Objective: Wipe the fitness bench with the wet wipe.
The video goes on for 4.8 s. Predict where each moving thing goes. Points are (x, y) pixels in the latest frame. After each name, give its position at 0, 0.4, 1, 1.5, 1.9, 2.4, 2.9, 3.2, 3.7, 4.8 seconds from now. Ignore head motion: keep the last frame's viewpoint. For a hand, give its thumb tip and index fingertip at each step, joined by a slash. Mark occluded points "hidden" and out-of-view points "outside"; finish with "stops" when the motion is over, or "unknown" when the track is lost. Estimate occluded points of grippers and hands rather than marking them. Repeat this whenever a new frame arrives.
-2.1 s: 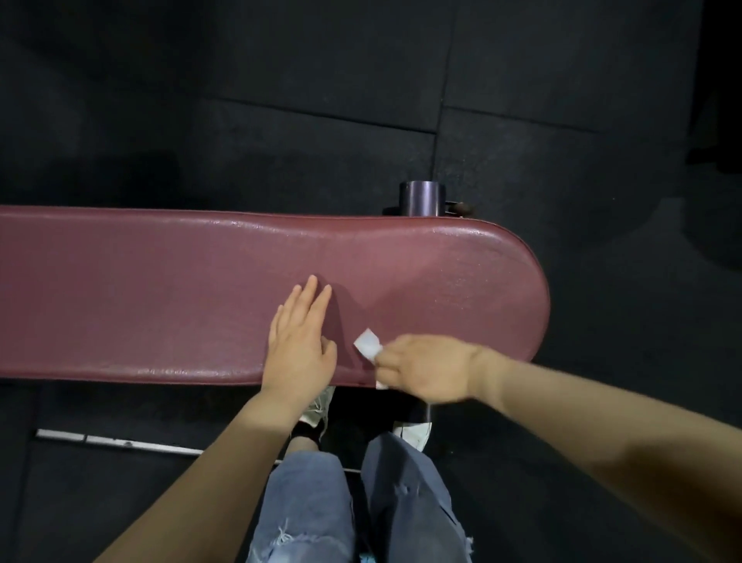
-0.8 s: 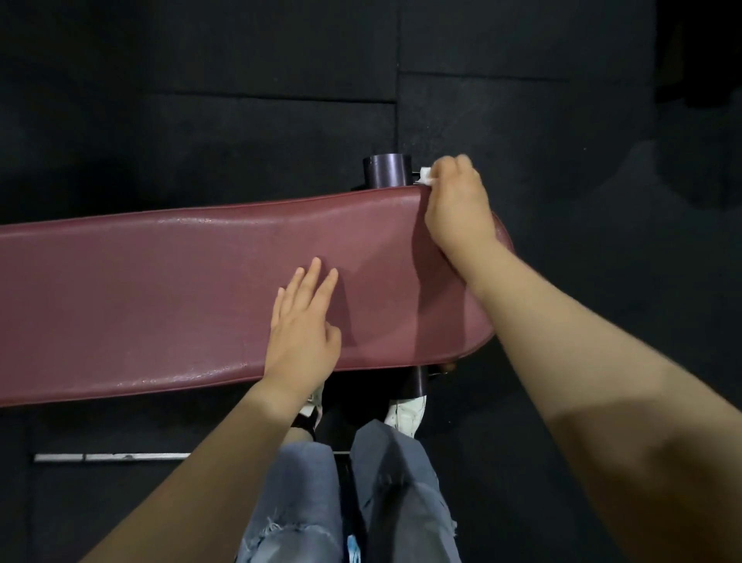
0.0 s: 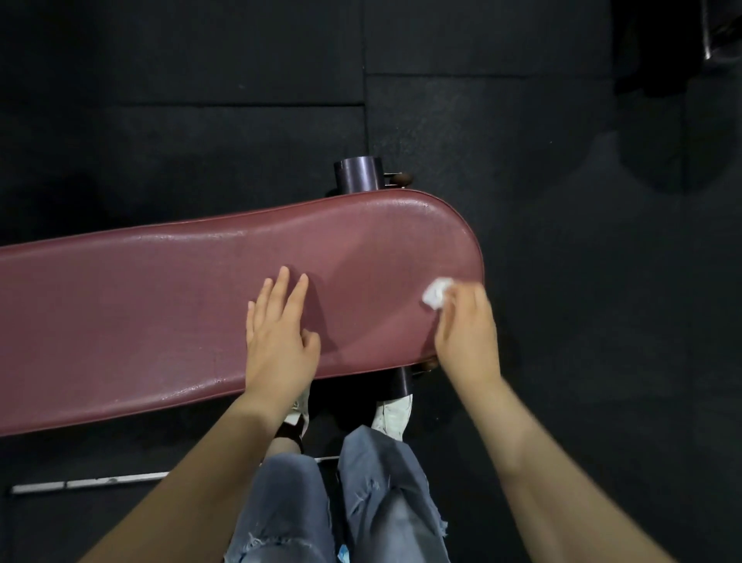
white wet wipe: (438, 293) (435, 181) (478, 292) (505, 345) outside hidden hidden hidden hidden (87, 230)
left hand: (301, 331)/(299, 273) (304, 330)/(299, 272) (309, 332)/(299, 272) (301, 326)/(311, 265) (473, 359)/(598, 268) unknown
right hand: (451, 304)/(439, 298) (448, 186)/(444, 186) (487, 311)/(481, 306) (524, 330)/(513, 343) outside unknown

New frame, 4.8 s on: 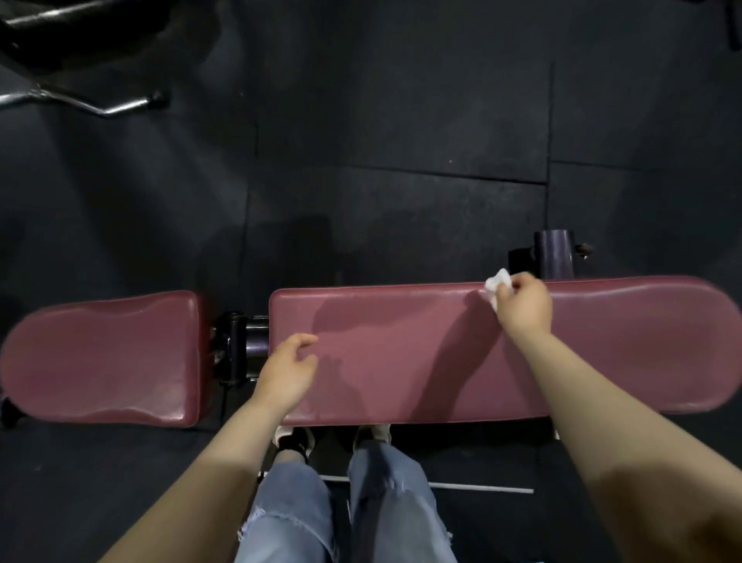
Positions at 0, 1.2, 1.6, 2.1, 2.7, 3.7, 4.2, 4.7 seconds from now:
white wet wipe: (497, 286) (439, 299) (379, 288) (474, 309) (359, 326) (489, 358) (381, 370) (308, 385)
left hand: (310, 357)/(318, 339) (260, 356)/(265, 334) (268, 362)/(267, 330) (263, 374)/(267, 337) (270, 401)/(274, 367) (269, 430)/(263, 396) (255, 446)/(256, 408) (254, 426)/(261, 400)
right hand: (506, 285)/(505, 291) (454, 317)/(449, 315) (367, 313)/(363, 304) (471, 340)/(467, 331) (374, 356)/(367, 351) (472, 384)/(473, 376) (412, 387)/(401, 372) (319, 426)/(308, 416)

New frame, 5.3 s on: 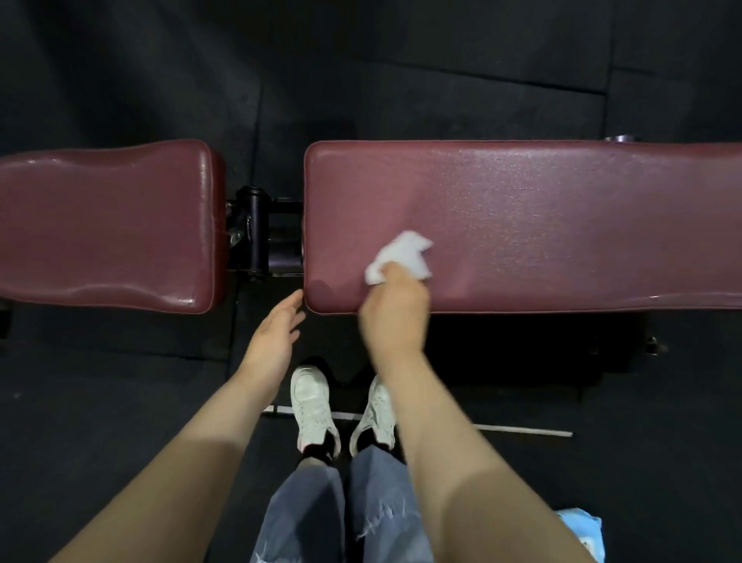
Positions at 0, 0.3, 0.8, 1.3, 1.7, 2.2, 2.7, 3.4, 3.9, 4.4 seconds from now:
white wet wipe: (400, 255) (362, 296) (529, 262) (341, 274) (325, 174) (354, 143) (362, 154) (361, 249) (390, 221) (458, 153)
left hand: (289, 310)/(303, 287) (283, 321)/(297, 300) (305, 307)/(313, 292) (282, 276)/(291, 267) (288, 263)/(301, 253) (279, 253)/(290, 239) (287, 243)/(287, 229) (311, 232)/(299, 194) (336, 240)/(331, 196) (409, 261)/(385, 217)
right hand: (385, 296)/(377, 284) (395, 322)/(383, 320) (524, 298)/(509, 288) (344, 304)/(331, 300) (326, 170)/(329, 153) (378, 132)/(368, 120) (384, 163)/(379, 154) (389, 284)/(376, 281) (417, 249)/(403, 242) (494, 180)/(472, 168)

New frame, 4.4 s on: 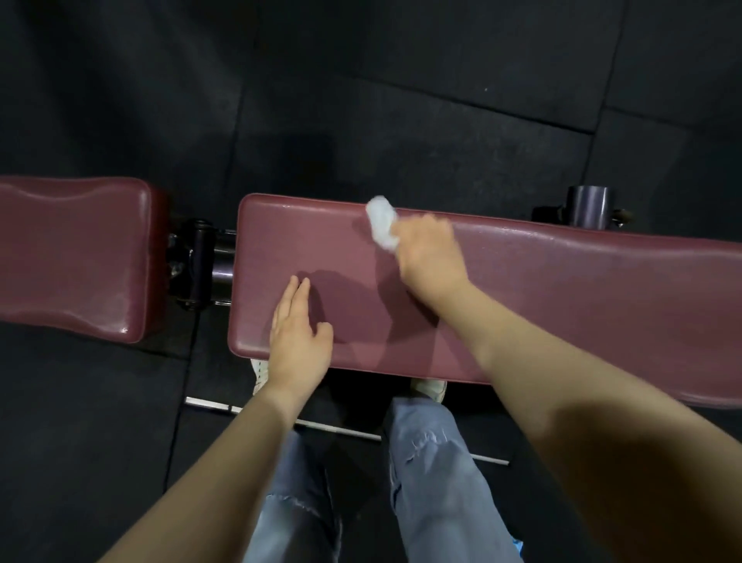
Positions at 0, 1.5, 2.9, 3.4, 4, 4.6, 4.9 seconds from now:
white wet wipe: (383, 222) (486, 196) hidden hidden hidden hidden outside
left hand: (319, 324)/(303, 278) (378, 340)/(358, 292) unknown
right hand: (414, 252)/(395, 236) (524, 216)/(516, 207) unknown

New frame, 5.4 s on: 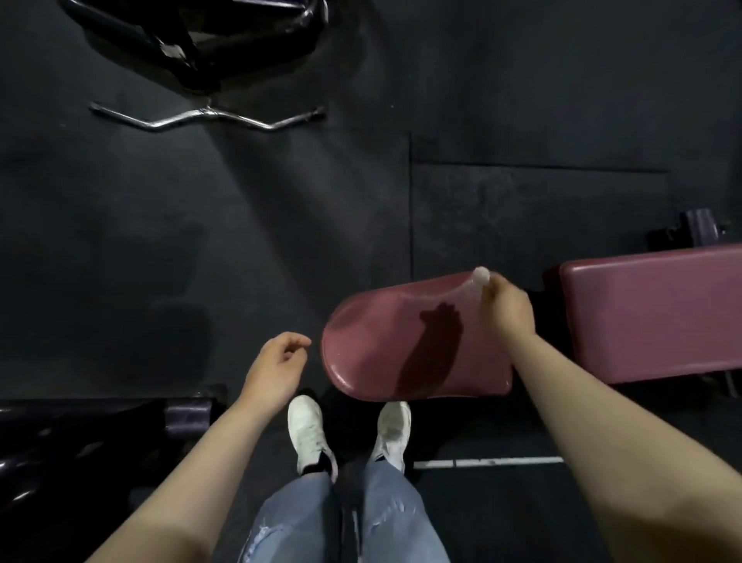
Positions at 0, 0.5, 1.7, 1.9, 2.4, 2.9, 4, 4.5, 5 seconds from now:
white wet wipe: (480, 277) (445, 274) (452, 288) (332, 330) (414, 309) (481, 311) (488, 331) (371, 358) (337, 365)
left hand: (301, 350)/(313, 343) (300, 346)/(306, 339) (301, 343)/(310, 334) (301, 343)/(308, 332) (310, 349)/(315, 336) (325, 360)/(323, 340) (318, 395)/(324, 347) (315, 398)/(322, 349) (321, 395)/(322, 350)
right hand: (482, 277)/(480, 284) (454, 287)/(452, 271) (457, 311)/(453, 289) (348, 350)/(334, 337) (422, 326)/(424, 309) (491, 335)/(485, 312) (495, 346)/(481, 325) (386, 372)/(368, 362) (346, 385)/(337, 370)

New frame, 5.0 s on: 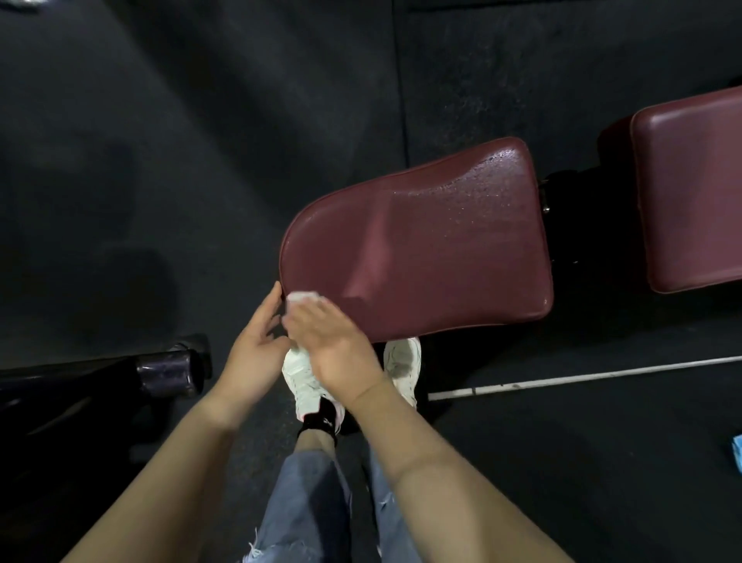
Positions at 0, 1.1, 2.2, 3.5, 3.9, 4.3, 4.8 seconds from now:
white wet wipe: (303, 301) (563, 245) (334, 291) (441, 304) (517, 306) (417, 330) (290, 300)
left hand: (287, 343)/(281, 283) (273, 347)/(280, 282) (270, 346)/(281, 282) (274, 344)/(278, 280) (279, 342)/(279, 279) (281, 342)/(280, 279) (269, 343)/(272, 292)
right hand: (318, 326)/(303, 308) (567, 270)/(559, 238) (344, 310)/(327, 295) (471, 332)/(442, 319) (504, 341)/(512, 299) (415, 352)/(423, 322) (315, 323)/(291, 312)

